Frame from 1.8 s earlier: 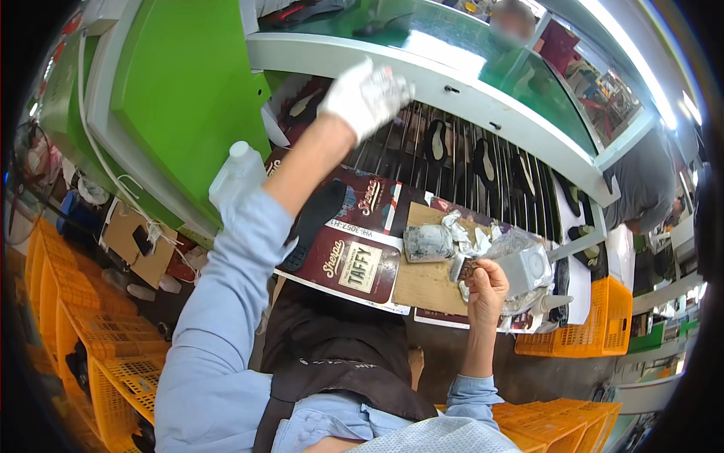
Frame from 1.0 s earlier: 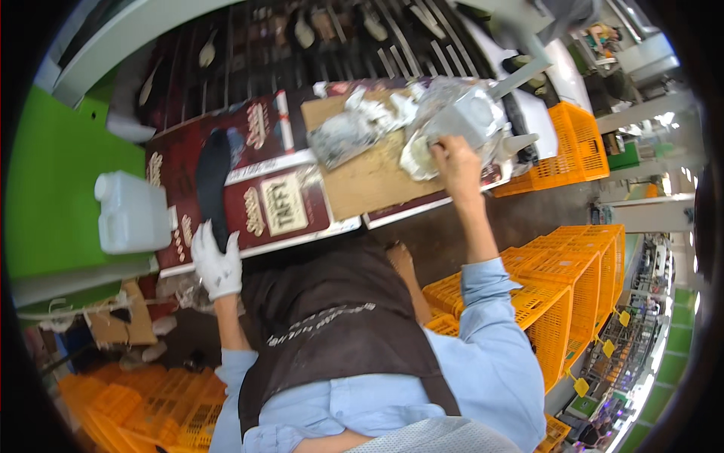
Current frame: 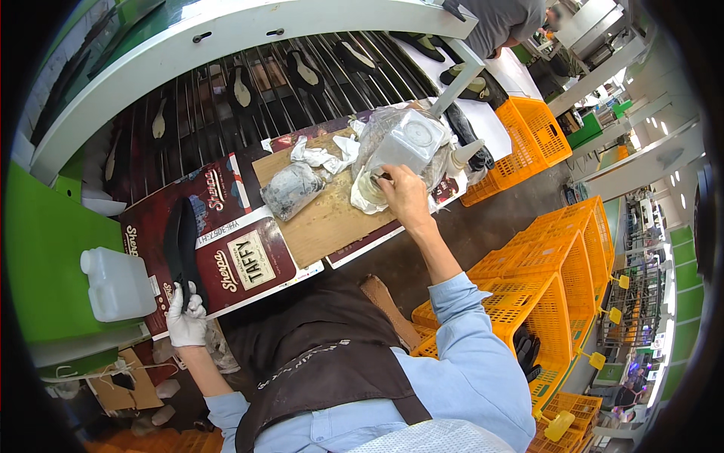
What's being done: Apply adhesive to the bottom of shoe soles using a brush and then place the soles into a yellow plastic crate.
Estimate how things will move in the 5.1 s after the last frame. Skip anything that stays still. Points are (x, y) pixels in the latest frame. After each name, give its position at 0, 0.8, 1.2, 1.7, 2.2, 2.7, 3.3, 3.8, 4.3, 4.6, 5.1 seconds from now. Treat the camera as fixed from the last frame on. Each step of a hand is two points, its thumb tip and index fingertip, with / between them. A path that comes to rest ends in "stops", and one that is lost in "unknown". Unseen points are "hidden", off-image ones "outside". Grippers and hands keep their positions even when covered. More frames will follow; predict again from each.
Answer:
small adhesive brush: (379, 178) (402, 173) (340, 166) (333, 167) (325, 160) (306, 162) (288, 159) (269, 178) (261, 207) (259, 233) (297, 256)
black shoe sole: (181, 249) (240, 218) (298, 224) (298, 224) (288, 235) (282, 241) (272, 244) (268, 248) (263, 253) (261, 261) (256, 252)
left hand: (173, 287)/(180, 278) (257, 268)/(254, 251) (319, 274)/(316, 250) (318, 276)/(315, 247) (306, 292)/(300, 260) (295, 299)/(291, 267) (281, 297)/(282, 266) (275, 294)/(281, 264) (278, 287)/(283, 261) (275, 286)/(279, 259) (271, 280)/(278, 257)
right hand: (382, 182)/(383, 172) (413, 174)/(411, 169) (356, 160)/(355, 155) (335, 165)/(335, 155) (328, 152)/(328, 145) (314, 148)/(313, 139) (293, 148)/(287, 145) (272, 168)/(268, 161) (261, 194)/(253, 186) (258, 219)/(250, 211) (307, 243)/(293, 236)

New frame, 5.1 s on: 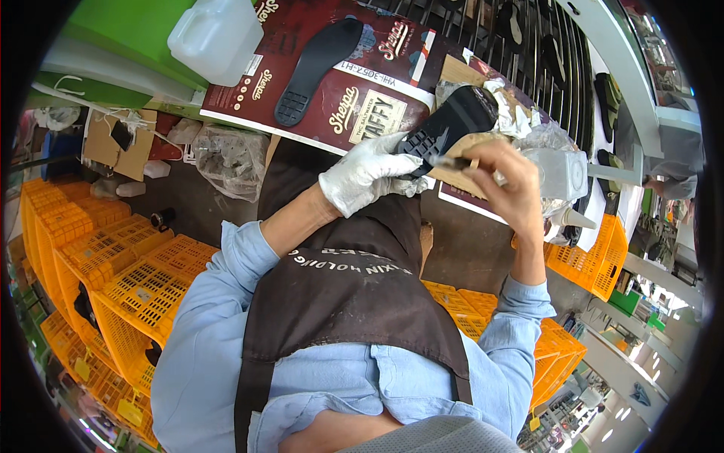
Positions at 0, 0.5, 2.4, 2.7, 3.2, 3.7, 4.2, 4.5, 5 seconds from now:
small adhesive brush: (452, 163) (457, 137) (467, 121) (464, 108) (486, 102) (508, 124) (496, 108) (500, 94) (460, 100)
black shoe sole: (448, 127) (448, 131) (455, 135) (453, 136) (456, 130) (461, 132) (450, 132) (443, 128) (432, 126)
left hand: (414, 159)/(430, 146) (385, 124)/(428, 134) (394, 127)/(440, 144) (396, 128)/(441, 147) (412, 139)/(435, 141) (413, 145)/(434, 137) (387, 144)/(414, 140) (372, 138)/(401, 137) (362, 136)/(393, 129)
right hand: (469, 162)/(471, 147) (468, 158)/(470, 141) (481, 124)/(483, 112) (470, 112)/(469, 101) (501, 104)/(501, 91) (516, 122)/(520, 115) (513, 105)/(516, 98) (510, 90)/(513, 85) (479, 86)/(476, 78)

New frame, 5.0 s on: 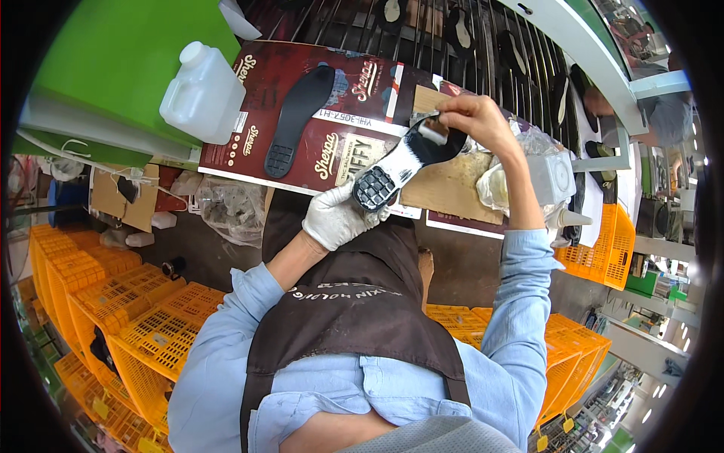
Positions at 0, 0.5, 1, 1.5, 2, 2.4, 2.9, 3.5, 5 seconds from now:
small adhesive brush: (434, 129) (430, 112) (418, 104) (429, 188) (496, 191) (484, 186) (485, 193) (526, 183) (508, 164)
black shoe sole: (407, 161) (410, 158) (411, 158) (413, 145) outside outside outside hidden hidden
black shoe sole: (296, 118) (296, 118) (296, 118) (296, 118) (296, 118) (296, 118) (296, 118) (298, 112) (442, 162)
left hand: (345, 179)/(373, 169) (345, 175)/(377, 171) (349, 173)/(379, 171) (345, 157)/(376, 157) (237, 58)/(312, 15) outside (313, 172)/(278, 134) (286, 162)/(258, 136) (422, 215)/(427, 195)
right hand: (450, 111)/(446, 104) (439, 107)/(433, 101) (434, 105)/(431, 94) (447, 185)/(448, 167) (509, 195)/(514, 183) (501, 190)/(506, 178) (499, 198)/(503, 188) (534, 186)/(541, 179) (518, 172)/(521, 163)

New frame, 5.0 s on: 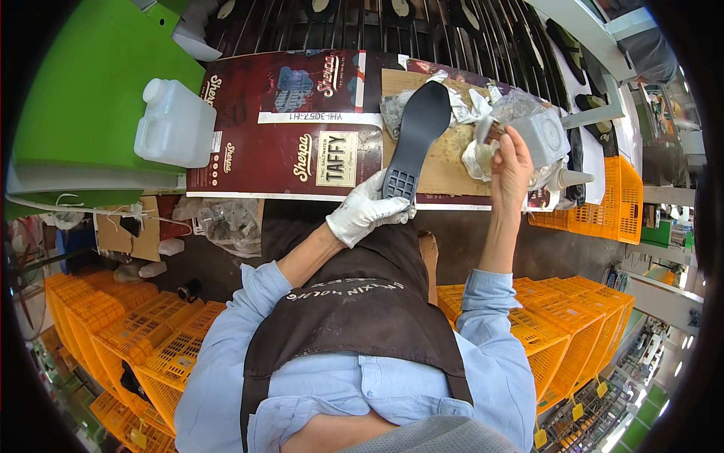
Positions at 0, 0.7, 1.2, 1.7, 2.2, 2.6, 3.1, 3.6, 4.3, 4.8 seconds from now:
small adhesive brush: (490, 130) (464, 112) (460, 103) (444, 90) (423, 97) (420, 83) (397, 99) (375, 128) (397, 141) (393, 158)
black shoe sole: (415, 142) (414, 144) (409, 143) (400, 142) (390, 148) (386, 147) (379, 155) (371, 166) (374, 151) (385, 146)
left hand: (405, 200)/(409, 177) (407, 204)/(410, 176) (397, 205)/(402, 179) (384, 206)/(392, 177) (375, 207)/(384, 179) (374, 202)/(383, 179) (377, 196)/(390, 175) (379, 197)/(388, 170) (360, 170)/(385, 160) (335, 154)/(387, 148)
right hand: (502, 136)/(504, 126) (469, 112)/(473, 105) (466, 93)/(471, 85) (462, 81)/(465, 70) (439, 79)/(439, 72) (424, 78)/(420, 72) (405, 95)/(400, 88) (387, 119)/(380, 108) (417, 150)/(410, 138) (413, 175)/(404, 162)

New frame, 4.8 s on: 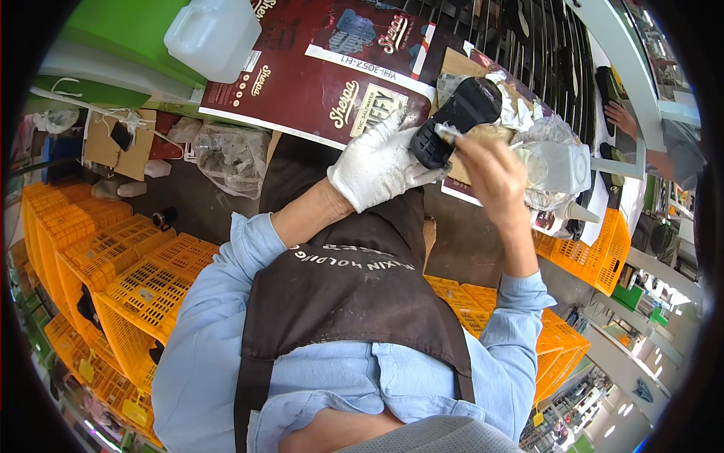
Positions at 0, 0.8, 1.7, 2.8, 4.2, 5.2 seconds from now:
small adhesive brush: (449, 134) (446, 142) (489, 111) (495, 76) (472, 81) (481, 92)
black shoe sole: (455, 120) (459, 125) (458, 124) (443, 122) (443, 117) (437, 121)
left hand: (387, 110)/(439, 122) (392, 112)/(449, 137) (417, 146)/(438, 149) (380, 133)/(406, 119) (384, 124)/(416, 118) (375, 132)/(400, 123)
right hand: (460, 157)/(461, 142) (450, 168)/(456, 155) (508, 112)/(517, 102) (502, 74)/(506, 55) (480, 89)/(481, 64) (498, 85)/(506, 68)

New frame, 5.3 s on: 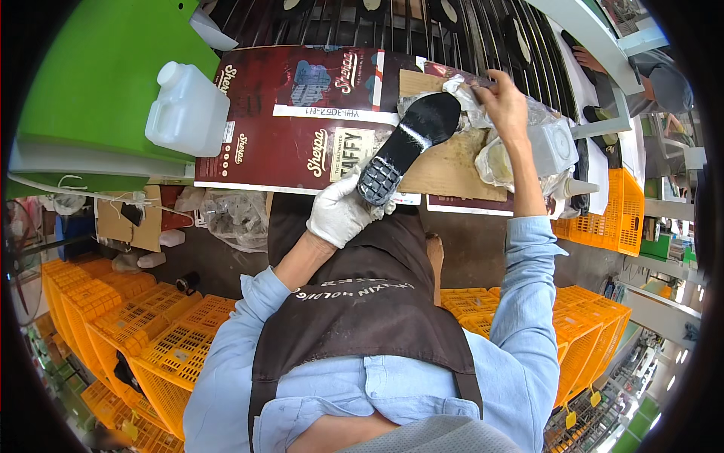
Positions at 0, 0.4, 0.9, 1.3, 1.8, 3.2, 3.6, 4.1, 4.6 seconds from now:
small adhesive brush: (472, 92) (452, 92) (436, 73) (408, 105) (423, 151) (451, 168) (461, 177) (471, 159) (459, 141)
black shoe sole: (408, 146) (405, 145) (404, 144) (401, 150) (399, 140) outside outside outside outside
left hand: (349, 172)/(372, 157) (344, 172)/(370, 157) (342, 169)/(368, 157) (346, 171)/(372, 158) (343, 164)/(370, 154) outside unknown
right hand: (474, 89)/(482, 72) (463, 88)/(472, 68) (439, 71)/(436, 49) (419, 93)/(408, 64) (442, 151)/(439, 121) (469, 173)/(472, 161) (477, 180)/(478, 167) (489, 166)/(483, 156) (474, 156)/(468, 146)

